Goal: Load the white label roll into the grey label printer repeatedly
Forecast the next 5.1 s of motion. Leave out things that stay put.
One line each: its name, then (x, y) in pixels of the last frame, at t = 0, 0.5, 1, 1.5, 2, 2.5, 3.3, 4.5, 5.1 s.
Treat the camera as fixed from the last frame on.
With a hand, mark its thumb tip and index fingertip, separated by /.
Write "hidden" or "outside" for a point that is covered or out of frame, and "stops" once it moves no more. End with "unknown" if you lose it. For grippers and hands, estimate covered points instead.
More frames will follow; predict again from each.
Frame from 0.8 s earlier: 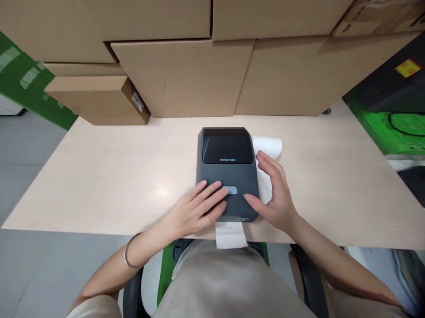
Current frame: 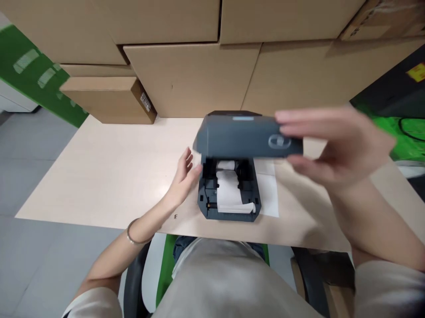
grey label printer with hinged lid: (230, 157) (228, 138) (228, 148) (228, 137) stops
small narrow white paper roll: (226, 165) (226, 165) (226, 165) (226, 165) (220, 160) (310, 146) hidden (300, 163) (300, 163)
wide white label roll: (267, 168) (267, 168) (267, 168) (267, 168) (267, 168) (267, 168) (269, 155) (220, 162) (226, 159)
left hand: (198, 166)/(191, 146) (209, 171)/(211, 148) stops
right hand: (278, 160)/(274, 136) outside/(274, 14) (248, 112)/(257, 105) (248, 101)/(251, 77) (223, 167)/(222, 156) (300, 151)/(316, 147) (281, 166)/(271, 148) (224, 181)/(219, 163) (221, 232)/(211, 193)

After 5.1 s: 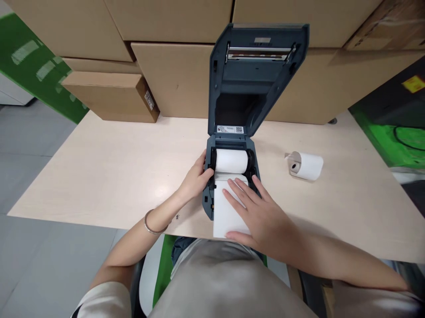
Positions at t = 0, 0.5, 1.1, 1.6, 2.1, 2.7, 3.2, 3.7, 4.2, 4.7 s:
grey label printer with hinged lid: (232, 139) (232, 138) (235, 137) (237, 140) (235, 142) (240, 175) (237, 174) (237, 173) (236, 174) (237, 162)
wide white label roll: (232, 161) (233, 163) (232, 161) (232, 161) (232, 162) hidden hidden hidden hidden (234, 173)
left hand: (213, 170)/(215, 149) (211, 113)/(207, 84) (241, 215)/(250, 195) (220, 184)/(205, 143) (215, 189)/(195, 150) (230, 190)/(224, 151) (236, 206)/(245, 169) (230, 214)/(241, 189) (227, 225)/(245, 198) (208, 164)/(202, 147)
right hand: (225, 233)/(216, 194) (290, 78)/(300, 54) (290, 78)/(294, 55) unknown

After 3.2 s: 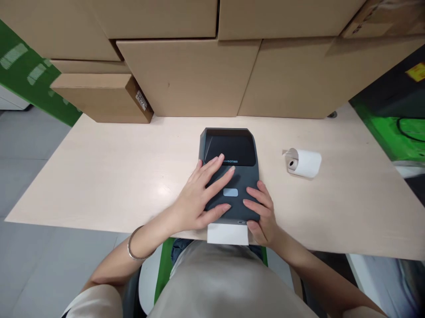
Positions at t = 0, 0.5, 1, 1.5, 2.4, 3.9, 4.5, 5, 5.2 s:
grey label printer with hinged lid: (229, 175) (229, 174) (228, 174) (227, 163) (225, 138) stops
small narrow white paper roll: (303, 163) (303, 163) (303, 163) (303, 163) (303, 163) (299, 161) (253, 155) (231, 166) (222, 170)
wide white label roll: hidden hidden hidden (220, 176) (223, 161) (264, 146) stops
left hand: (228, 208)/(235, 170) (222, 216)/(229, 191) (220, 228)/(234, 201) (200, 165)/(195, 147) (204, 173)/(204, 147) stops
right hand: (249, 220)/(245, 203) (238, 225)/(244, 198) (236, 226)/(236, 202) (271, 157)/(271, 123) (220, 170)/(216, 152) (291, 172)/(293, 163) (244, 164)/(250, 152) (226, 184)/(224, 182) (233, 203)/(222, 202)

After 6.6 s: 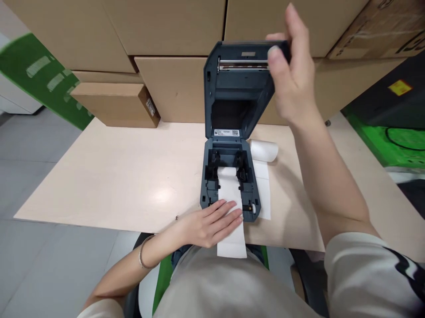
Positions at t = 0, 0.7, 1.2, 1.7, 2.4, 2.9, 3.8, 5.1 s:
grey label printer with hinged lid: (229, 141) (231, 175) (230, 177) (228, 178) (229, 147) (227, 144) stops
small narrow white paper roll: (227, 174) hidden hidden hidden (228, 171) (228, 171) (291, 150) hidden
wide white label roll: (264, 151) (264, 151) (264, 151) (264, 151) (264, 151) (264, 151) (264, 151) (285, 170)
left hand: (226, 229)/(240, 219) (219, 216)/(225, 203) (218, 207)/(230, 204) (226, 233)/(239, 196) (204, 88)/(224, 78) unknown
right hand: (274, 59)/(279, 11) (237, 208)/(241, 161) (251, 218)/(256, 178) (268, 220)/(270, 180) (260, 205)/(255, 175) (256, 200)/(250, 176) (288, 155)/(286, 147) (288, 182)/(269, 158)

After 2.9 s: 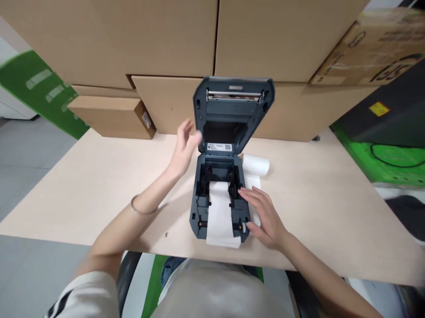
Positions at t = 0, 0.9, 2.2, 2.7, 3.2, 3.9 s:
small narrow white paper roll: (219, 187) (281, 167) hidden (257, 192) stops
wide white label roll: (256, 165) (256, 165) (274, 191) (218, 175) (221, 170) (217, 180)
right hand: (247, 219)/(240, 194) (279, 172)/(277, 163) (278, 200)/(259, 176) (222, 184)/(213, 165) (222, 178)/(213, 160) (218, 237)/(212, 208)

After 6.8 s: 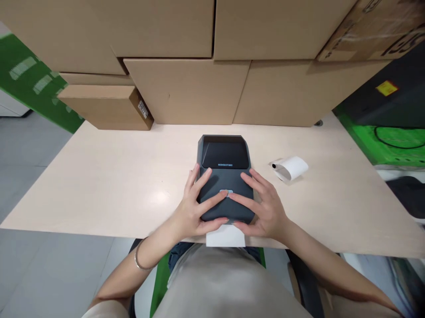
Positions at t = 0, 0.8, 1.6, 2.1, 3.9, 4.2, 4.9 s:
grey label printer with hinged lid: (224, 178) (225, 165) (223, 142) (222, 128) (223, 143) stops
small narrow white paper roll: (290, 169) (290, 169) (290, 169) (290, 169) (221, 170) (218, 178) (217, 175)
wide white label roll: hidden (222, 184) (222, 164) (232, 147) (259, 148) stops
left hand: (225, 220)/(230, 193) (195, 163)/(198, 151) (203, 174)/(208, 151) stops
right hand: (231, 219)/(226, 196) (247, 182)/(250, 160) (221, 161)/(218, 151) (232, 162)/(230, 136) (218, 167)/(216, 168) (230, 174)/(210, 173) (234, 209)/(227, 212)

